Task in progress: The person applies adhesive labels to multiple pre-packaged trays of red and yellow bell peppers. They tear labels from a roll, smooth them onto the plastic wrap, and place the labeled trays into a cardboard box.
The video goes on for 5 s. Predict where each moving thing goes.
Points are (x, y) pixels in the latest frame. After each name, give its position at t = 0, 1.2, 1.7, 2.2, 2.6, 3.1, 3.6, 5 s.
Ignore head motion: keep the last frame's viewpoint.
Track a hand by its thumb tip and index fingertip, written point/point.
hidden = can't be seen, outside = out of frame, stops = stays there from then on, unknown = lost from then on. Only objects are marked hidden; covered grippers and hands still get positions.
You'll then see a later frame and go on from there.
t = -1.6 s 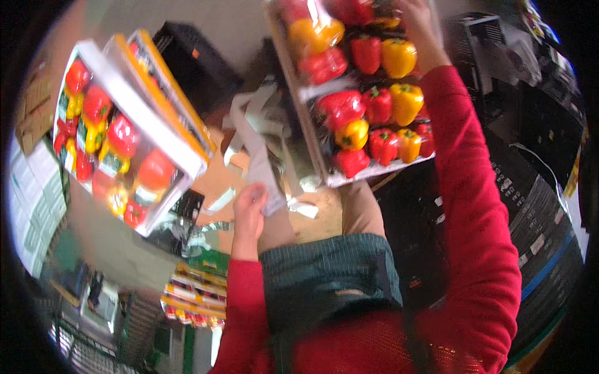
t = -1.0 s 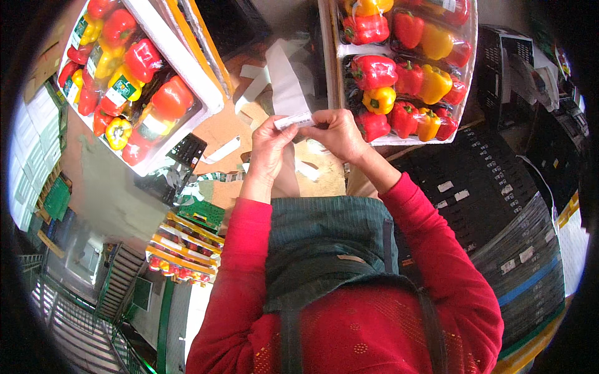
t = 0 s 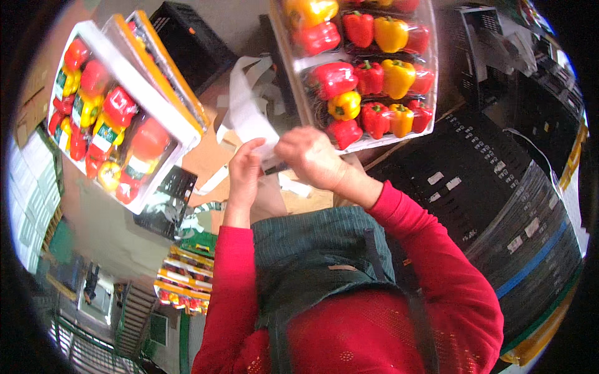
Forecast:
long white label backing strip: (251, 122) (252, 131) (260, 125) (253, 145) (244, 132) (250, 132) (250, 151) (279, 136)
green and white adhesive label: (275, 165) (396, 38) (398, 39) (397, 39) (397, 39) (397, 39) (397, 39) hidden
green and white adhesive label: hidden hidden hidden hidden (252, 159) (255, 165) (327, 162) (402, 83)
left hand: (259, 150)/(262, 141) (259, 155)/(253, 142) (258, 157)/(255, 144) (248, 155)/(246, 146) (252, 159)/(249, 149) (260, 166)/(262, 157) (235, 155)/(223, 135) (275, 162)/(268, 139)
right hand: (286, 161)/(286, 155) (400, 44)/(404, 43) (406, 37)/(417, 41) (340, 56)/(340, 53) (266, 167)/(271, 161) (267, 161)/(266, 154) (348, 167)/(352, 163) (406, 86)/(415, 86)

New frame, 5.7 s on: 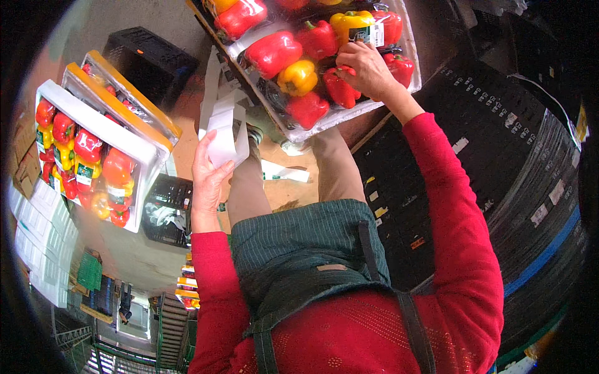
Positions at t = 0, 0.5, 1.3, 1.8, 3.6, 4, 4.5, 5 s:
long white label backing strip: (224, 134) (219, 136) (212, 142) (207, 152) (211, 149) (209, 146) (204, 150) (185, 144)
green and white adhesive label: hidden hidden (218, 173) (340, 138) (378, 87) stops
green and white adhesive label: hidden hidden hidden hidden (209, 178) (205, 176) (198, 190) (216, 55)
left hand: (232, 162)/(218, 134) (222, 157)/(219, 146) (218, 169)/(220, 160) (193, 157)/(184, 133) (209, 164)/(205, 152) (216, 174)/(214, 165) (221, 177)/(219, 172) (175, 169)/(167, 160)
right hand: (344, 68)/(346, 63) (256, 151)/(257, 135) (230, 176)/(228, 172) (355, 137)/(362, 131) (274, 150)/(274, 136) (230, 174)/(241, 170) (218, 182)/(218, 180) (270, 50)/(270, 50)

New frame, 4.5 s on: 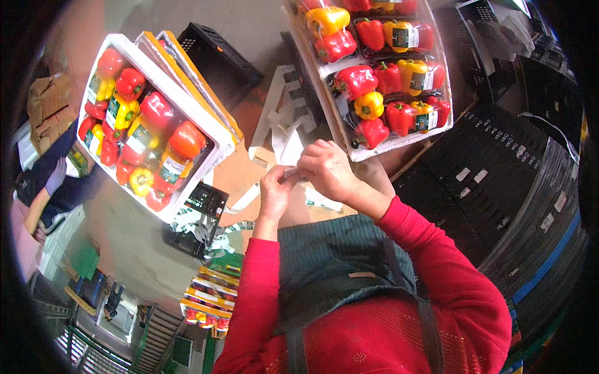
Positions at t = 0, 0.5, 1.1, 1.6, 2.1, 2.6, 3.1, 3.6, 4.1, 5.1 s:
long white label backing strip: (286, 147) (264, 141) (263, 143) (270, 141) (280, 133) (288, 126) (282, 131) (264, 142) (276, 140) (278, 136)
green and white adhesive label: (291, 173) (353, 65) (341, 16) (331, 12) (330, 22) hidden hidden hidden hidden hidden
green and white adhesive label: hidden hidden hidden hidden hidden (290, 147) (296, 156) (389, 110) (380, 104) (376, 105)
left hand: (298, 175)/(295, 170) (250, 159)/(243, 149) (264, 160)/(260, 148) (269, 156)/(266, 141) (264, 140)/(263, 126) (293, 150)/(292, 142) (299, 157)/(300, 153) (269, 152)/(259, 136) (277, 154)/(270, 137) (286, 157)/(284, 150)
right hand: (305, 173)/(306, 171) (374, 76)/(374, 76) (346, 27)/(348, 27) (347, 23)/(360, 21) (290, 148)/(293, 137) (301, 153)/(307, 153) (311, 156)/(312, 153) (399, 121)/(398, 121) (387, 113)/(384, 114) (356, 89)/(370, 87)

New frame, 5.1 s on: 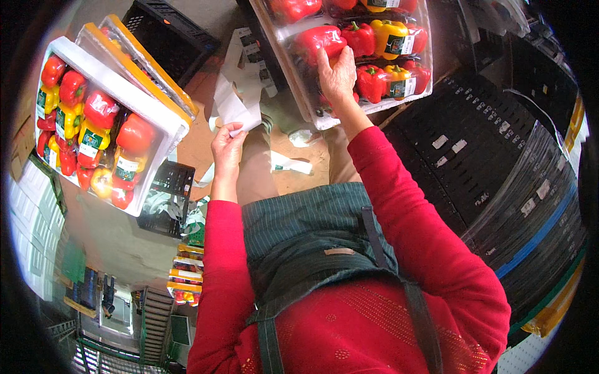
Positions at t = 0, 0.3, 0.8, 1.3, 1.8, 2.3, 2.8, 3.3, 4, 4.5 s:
long white label backing strip: (236, 108) (244, 100) (227, 78) (227, 78) (227, 78) (227, 78) (227, 78) (227, 78) (247, 103) (242, 88)
foam tray of wrapped bell peppers: (349, 36) (349, 36) (348, 31) (341, 28) (113, 135) (91, 168) (130, 160) stops
green and white adhesive label: (384, 2) (384, 2) outside (387, 7) (112, 85) (88, 138) (76, 159) hidden hidden hidden
green and white adhesive label: (400, 45) (400, 45) (402, 47) (406, 68) (251, 134) (165, 156) (157, 183) hidden hidden hidden
green and white adhesive label: (402, 88) (402, 88) (404, 90) (402, 114) (223, 267) hidden hidden hidden hidden hidden
green and white adhesive label: hidden hidden hidden outside (46, 157) (32, 190) (41, 146) hidden hidden hidden
green and white adhesive label: (345, 69) (344, 70) (344, 77) (337, 99) (187, 219) (107, 193) (101, 211) hidden hidden hidden
left hand: (244, 133)/(241, 125) (267, 129)/(263, 122) (263, 37)/(271, 40) (246, 28)/(272, 28) (79, 206)/(98, 164) (59, 206)/(73, 183) (131, 236)/(137, 230) (252, 117)/(258, 115) (236, 115)/(229, 118) (252, 105)/(233, 93)
right hand: (321, 53)/(338, 50) (330, 95)/(346, 85) (437, 21)/(418, 24) (438, 30)/(430, 43) outside/(283, 12) (78, 73)/(91, 71) (154, 24)/(155, 38) (289, 130)/(293, 128) (258, 125)/(256, 123) (254, 102)/(253, 92)

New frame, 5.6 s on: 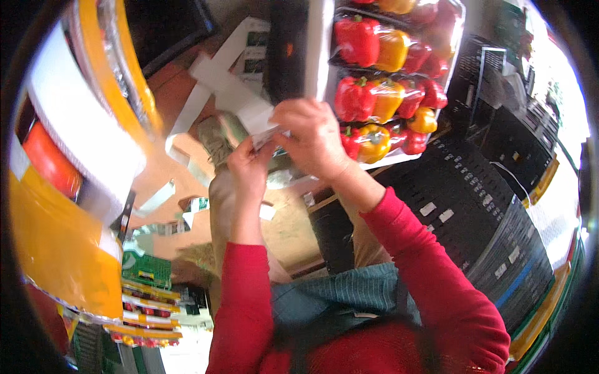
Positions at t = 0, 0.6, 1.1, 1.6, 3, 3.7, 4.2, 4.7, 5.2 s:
long white label backing strip: (245, 105) (243, 109) (269, 110) (271, 112) (262, 118) (278, 117) (281, 111) stops
green and white adhesive label: (270, 138) (403, 50) outside outside hidden hidden hidden hidden hidden
green and white adhesive label: hidden hidden hidden hidden (333, 129) (396, 54) (393, 52) (397, 59) (397, 59)
green and white adhesive label: hidden hidden hidden hidden hidden hidden hidden (289, 130) (309, 153)
left hand: (271, 139)/(270, 133) (246, 129)/(235, 110) (275, 129)/(259, 111) (280, 128)/(271, 111) (260, 123)/(247, 110) (283, 129)/(272, 112) (287, 129)/(279, 112) (289, 133)/(284, 122) (285, 133)/(285, 118)
right hand: (282, 136)/(280, 124) (424, 61)/(428, 63) (418, 11)/(422, 12) outside/(412, 6) (370, 133)/(373, 128) (410, 59)/(413, 60) (395, 58)/(415, 61) (299, 138)/(307, 135) (313, 139)/(314, 138)

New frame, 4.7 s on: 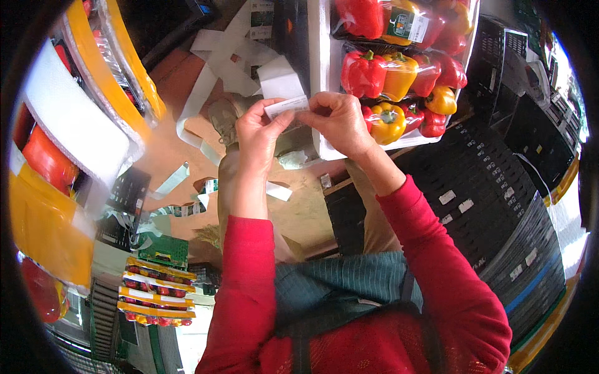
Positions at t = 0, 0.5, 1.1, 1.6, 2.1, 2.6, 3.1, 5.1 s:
long white label backing strip: (281, 84) (282, 86) (279, 91) (291, 93) (284, 89) (285, 95) (282, 82) (293, 119)
green and white adhesive label: (286, 108) (299, 130) (404, 101) (404, 87) stops
green and white adhesive label: hidden hidden hidden hidden hidden hidden (291, 115) (385, 148)
left hand: (290, 111)/(285, 100) (284, 111)/(286, 96) (270, 102)/(276, 84) (295, 112)/(288, 86) (296, 114)/(291, 96) (292, 117)/(283, 91) (295, 120)/(288, 102) (296, 126)/(288, 88)
right hand: (301, 116)/(311, 113) (312, 116)/(313, 115) (422, 106)/(423, 106) (417, 97)/(421, 94) (405, 87)/(412, 86) (396, 83)/(398, 78) (307, 131)/(315, 125) (399, 149)/(399, 147)

